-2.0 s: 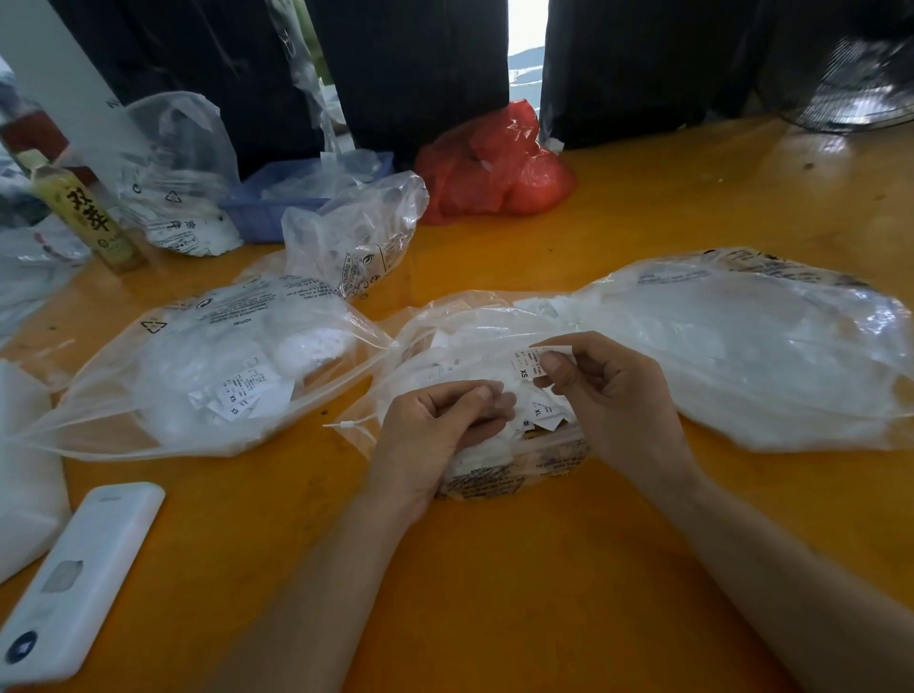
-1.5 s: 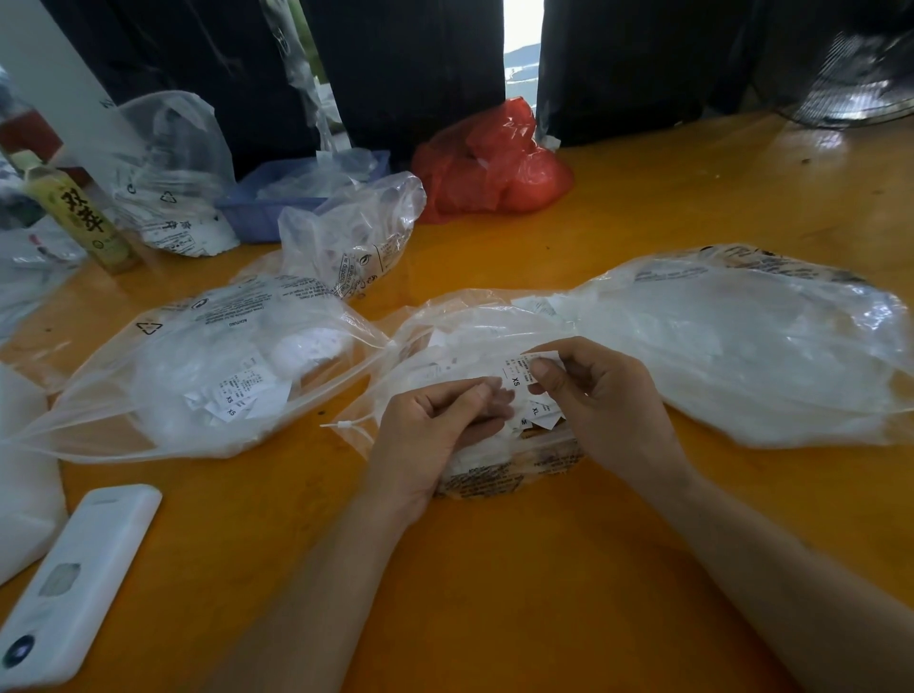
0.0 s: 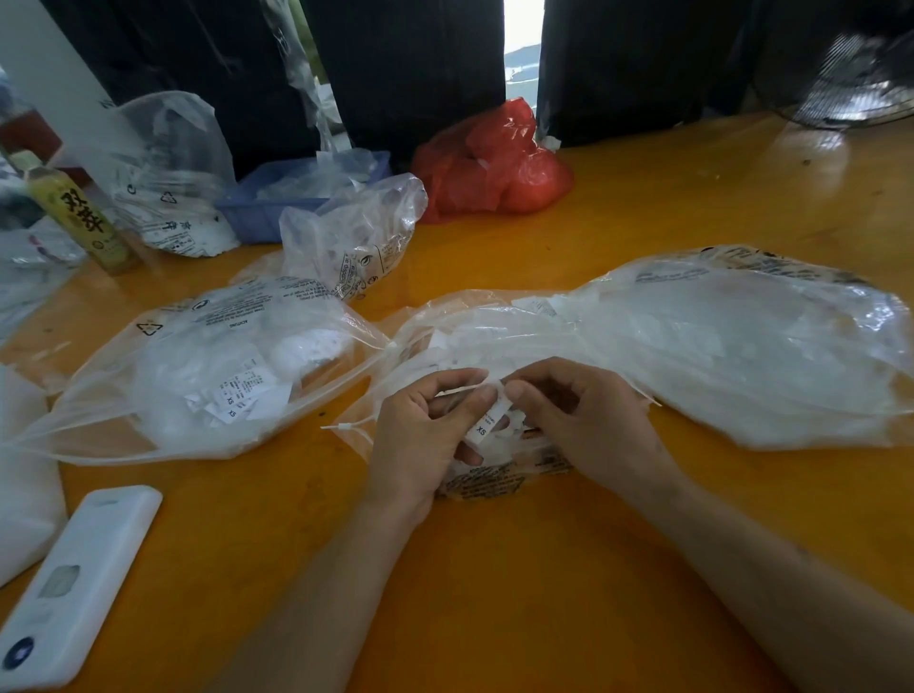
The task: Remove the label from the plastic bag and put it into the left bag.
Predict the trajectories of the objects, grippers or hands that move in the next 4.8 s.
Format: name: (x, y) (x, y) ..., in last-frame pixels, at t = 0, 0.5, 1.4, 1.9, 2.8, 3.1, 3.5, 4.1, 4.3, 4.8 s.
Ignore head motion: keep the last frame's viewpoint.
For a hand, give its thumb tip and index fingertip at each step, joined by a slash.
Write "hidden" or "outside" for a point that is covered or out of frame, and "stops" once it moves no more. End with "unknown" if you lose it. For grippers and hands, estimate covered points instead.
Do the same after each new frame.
white printed label: (490, 416) (491, 393) (334, 391) (238, 390) stops
white printed label: hidden hidden hidden hidden hidden hidden (499, 353) (526, 341) (516, 348) (503, 365)
small clear plastic pouch: (487, 416) (489, 396) hidden hidden hidden hidden hidden hidden hidden hidden
small clear plastic pouch: hidden hidden hidden (541, 368) (500, 399) (459, 394) (451, 381) (480, 390) stops
left hand: (494, 387)/(488, 368) (482, 390)/(476, 353) (281, 380)/(282, 373) (427, 360)/(443, 341) (484, 386)/(483, 375) (455, 368)/(441, 368) (447, 376)/(446, 354) (468, 381)/(470, 366) (479, 377)/(480, 369) (476, 370)/(483, 364)
right hand: (510, 386)/(505, 382) (517, 388)/(510, 379) (713, 333)/(703, 352) (556, 352)/(549, 372) (515, 371)/(515, 397) (493, 382)/(509, 369) (539, 341)/(535, 360) (545, 338)/(547, 329) (539, 345)/(537, 334) (528, 355)/(523, 346)

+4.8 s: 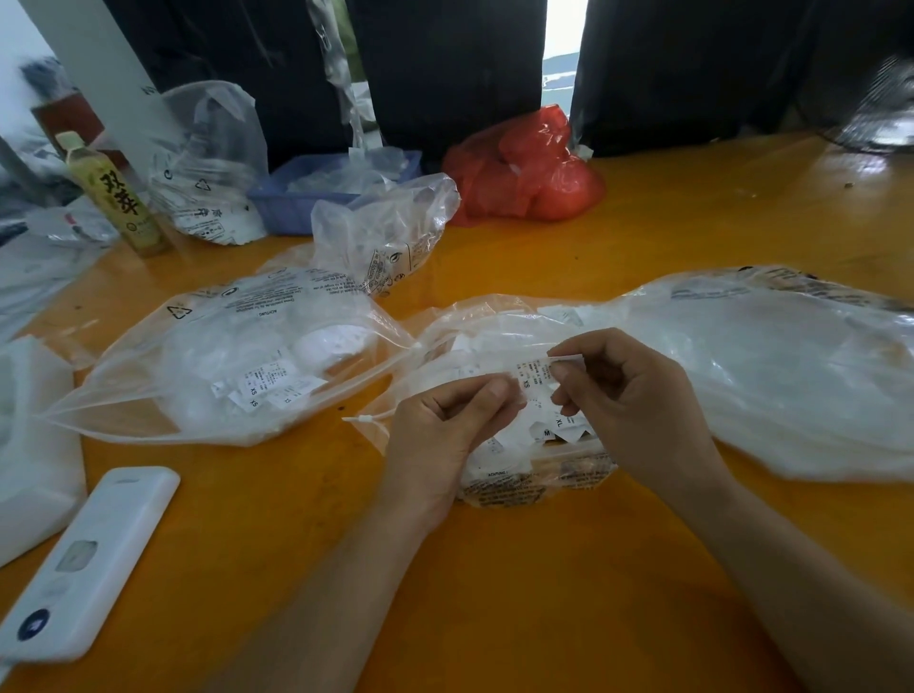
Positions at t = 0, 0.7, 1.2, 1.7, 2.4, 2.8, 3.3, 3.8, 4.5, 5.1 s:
white printed label: (541, 373) (516, 392) (518, 371) (506, 384) hidden hidden (272, 388) stops
small clear plastic pouch: (513, 399) (512, 399) (515, 378) (503, 389) hidden hidden hidden hidden hidden hidden
small clear plastic pouch: hidden hidden hidden hidden hidden hidden hidden hidden (578, 340) (519, 395)
left hand: (505, 376)/(510, 370) (502, 384)/(502, 370) (500, 383)/(493, 365) (486, 387)/(492, 359) (268, 378)/(271, 363) (282, 373)/(271, 370) (449, 368)/(475, 367) (451, 370)/(477, 369) (491, 381)/(514, 368) (496, 375)/(509, 383)
right hand: (557, 364)/(554, 355) (529, 387)/(519, 381) (548, 372)/(547, 358) (545, 380)/(534, 369) (546, 403)/(519, 382) (656, 321)/(655, 339) (745, 365)/(727, 369) (753, 339)/(730, 328) (575, 345)/(596, 351) (531, 382)/(531, 371)

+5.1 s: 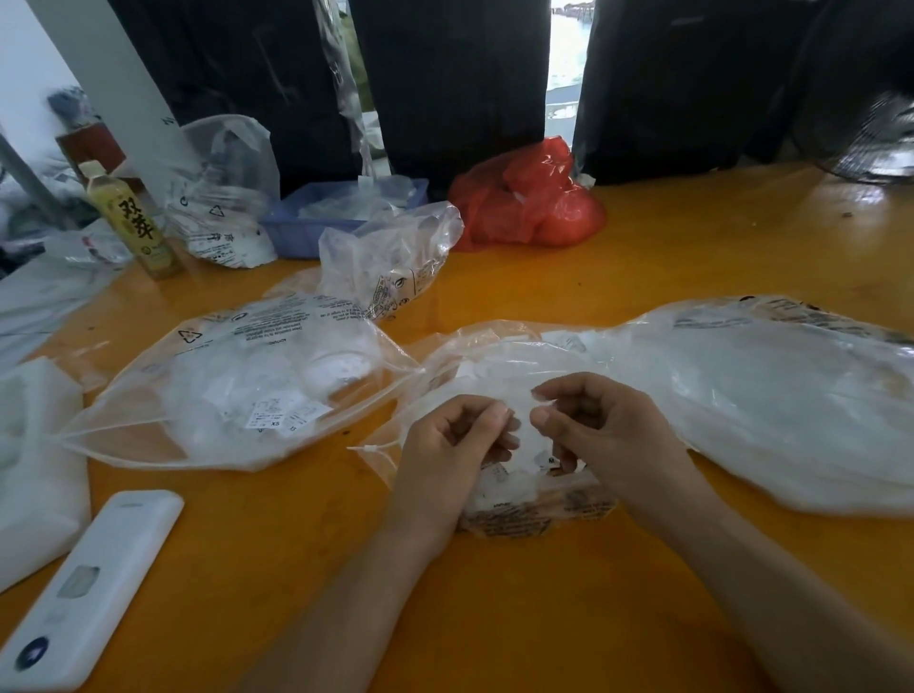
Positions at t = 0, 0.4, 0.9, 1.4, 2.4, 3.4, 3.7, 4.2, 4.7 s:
white printed label: hidden hidden (572, 369) (573, 390) (550, 412) (540, 426) (520, 442) (520, 416) hidden
small clear plastic pouch: (524, 423) (478, 410) (494, 415) (509, 419) (524, 431) (528, 437) (518, 443) (518, 419) hidden
left hand: (501, 403)/(514, 411) (479, 395)/(468, 393) (488, 406)/(486, 392) (496, 401)/(506, 394) (518, 416)/(521, 406) (519, 421)/(517, 413) (513, 411)/(512, 401) (503, 418)/(504, 380) (307, 397)/(325, 381)
right hand: (535, 411)/(536, 399) (529, 436)/(515, 410) (579, 371)/(577, 393) (580, 384)/(595, 407) (547, 405)/(544, 381) (536, 420)/(535, 379) (536, 417)/(536, 413) (544, 407)/(549, 407) (673, 349)/(679, 362)

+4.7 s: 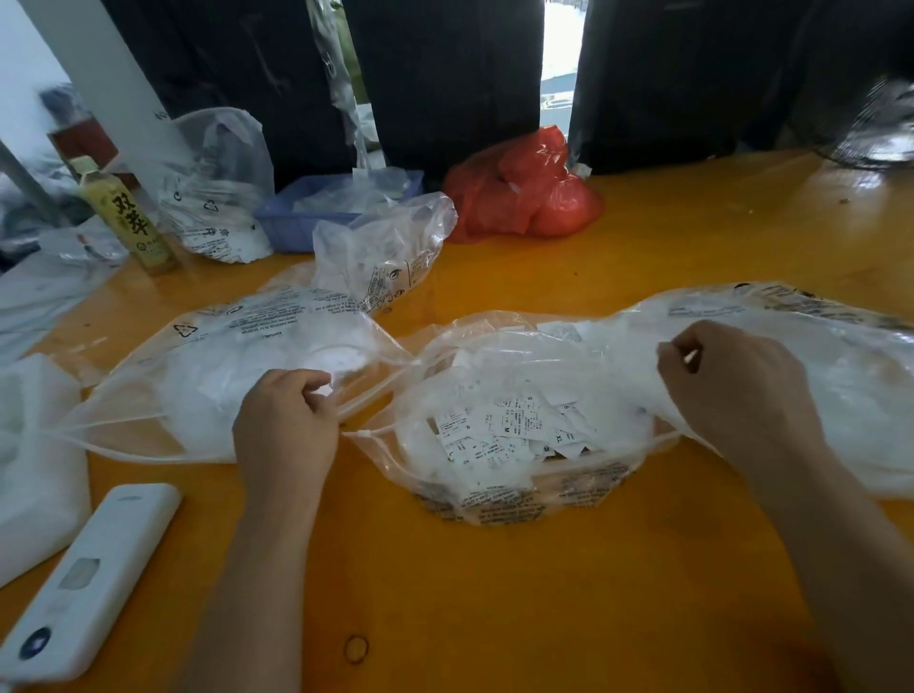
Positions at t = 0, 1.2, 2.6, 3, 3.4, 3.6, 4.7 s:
small clear plastic pouch: hidden hidden (569, 372) (528, 404) (524, 412) (526, 419) (484, 408)
left hand: (303, 389)/(321, 374) (473, 385)/(499, 402) (512, 398)/(522, 377) (502, 402)/(511, 400) (506, 405)/(515, 390) (515, 408)/(516, 399) (472, 391)/(465, 379)
right hand: (666, 337)/(672, 350) (671, 304)/(695, 364) (590, 350)/(580, 355) (555, 366)/(531, 380) (537, 395)/(535, 400) (535, 397)/(532, 403) (528, 426)/(524, 394)

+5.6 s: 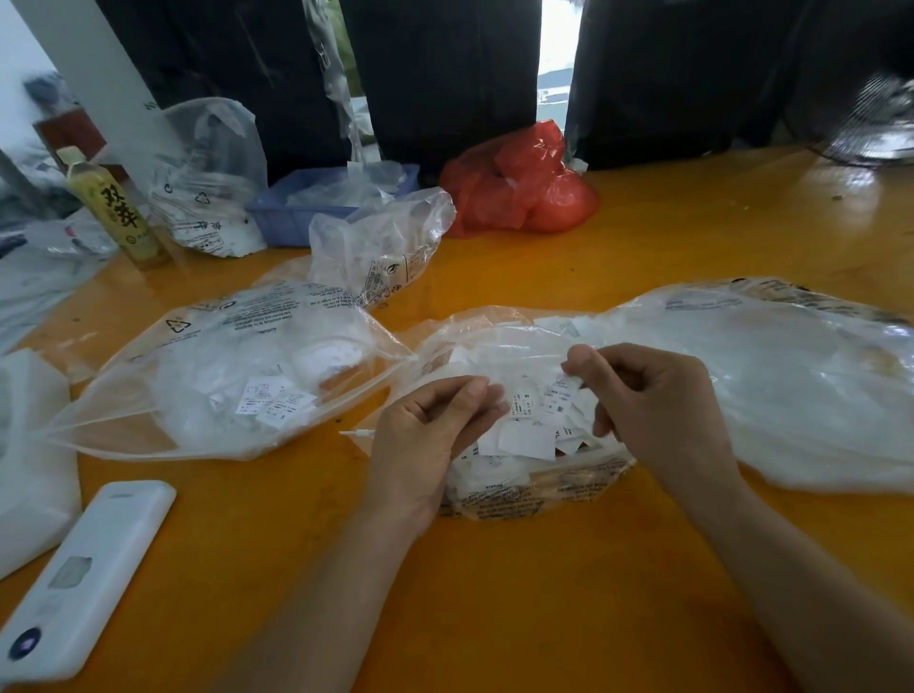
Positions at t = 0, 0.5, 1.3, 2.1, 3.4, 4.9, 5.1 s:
white printed label: (570, 377) (553, 364) (541, 385) (520, 399) (511, 401) hidden hidden
small clear plastic pouch: (494, 400) (513, 410) (507, 409) (509, 410) (509, 404) hidden hidden
left hand: (483, 379)/(489, 375) (508, 392)/(512, 384) (495, 391)/(504, 380) (500, 395)/(502, 378) (501, 404)/(494, 372) (271, 374)/(275, 394) (288, 354)/(289, 377)
right hand: (579, 352)/(570, 369) (571, 368)/(573, 357) (559, 381)/(562, 372) (529, 392)/(547, 375) (539, 386)/(541, 393) (766, 371)/(744, 381) (714, 313)/(713, 331)

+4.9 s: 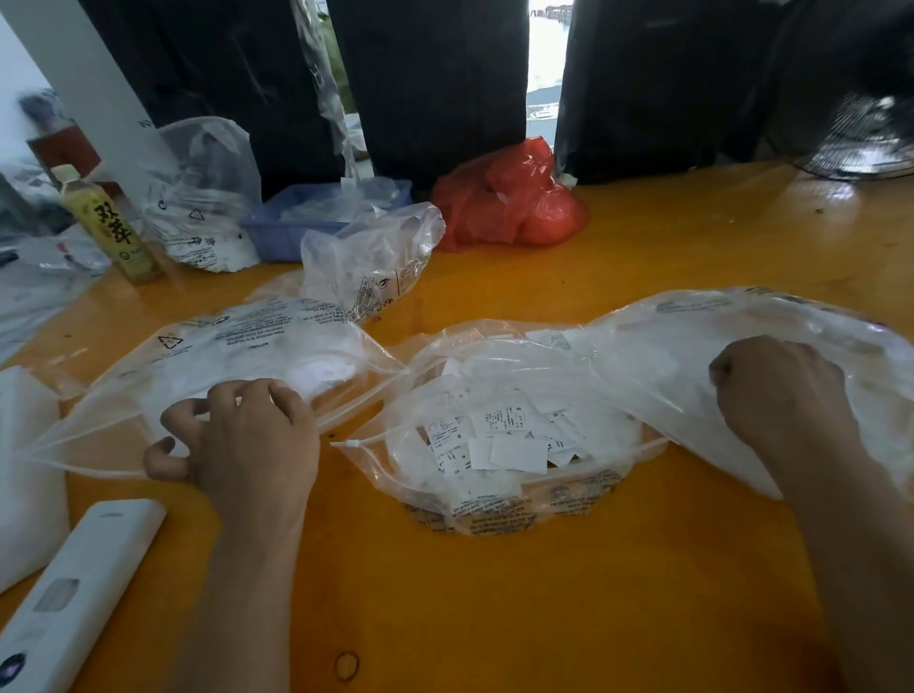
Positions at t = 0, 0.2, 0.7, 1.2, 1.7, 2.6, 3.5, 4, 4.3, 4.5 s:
white printed label: hidden hidden hidden hidden hidden hidden (555, 386) (547, 399) (527, 417) (519, 421)
small clear plastic pouch: hidden hidden (561, 384) (522, 412) (500, 426) (481, 414) (500, 419) (511, 422) stops
left hand: (263, 391)/(268, 410) (280, 371)/(282, 393) (517, 413)/(523, 386) (507, 407)/(505, 411) (491, 412)/(485, 400) (473, 402)/(469, 388) (494, 411)/(494, 396) (502, 416)/(503, 400) (505, 414)/(503, 396) (498, 412)/(497, 394)
right hand: (753, 383)/(731, 392) (699, 326)/(699, 344) (584, 357)/(572, 369) (549, 377)/(524, 377) (522, 420)/(518, 410) (546, 410)/(524, 382) (565, 376)/(553, 373) (544, 397)/(535, 383) (527, 413)/(533, 372) (527, 403)/(535, 368)

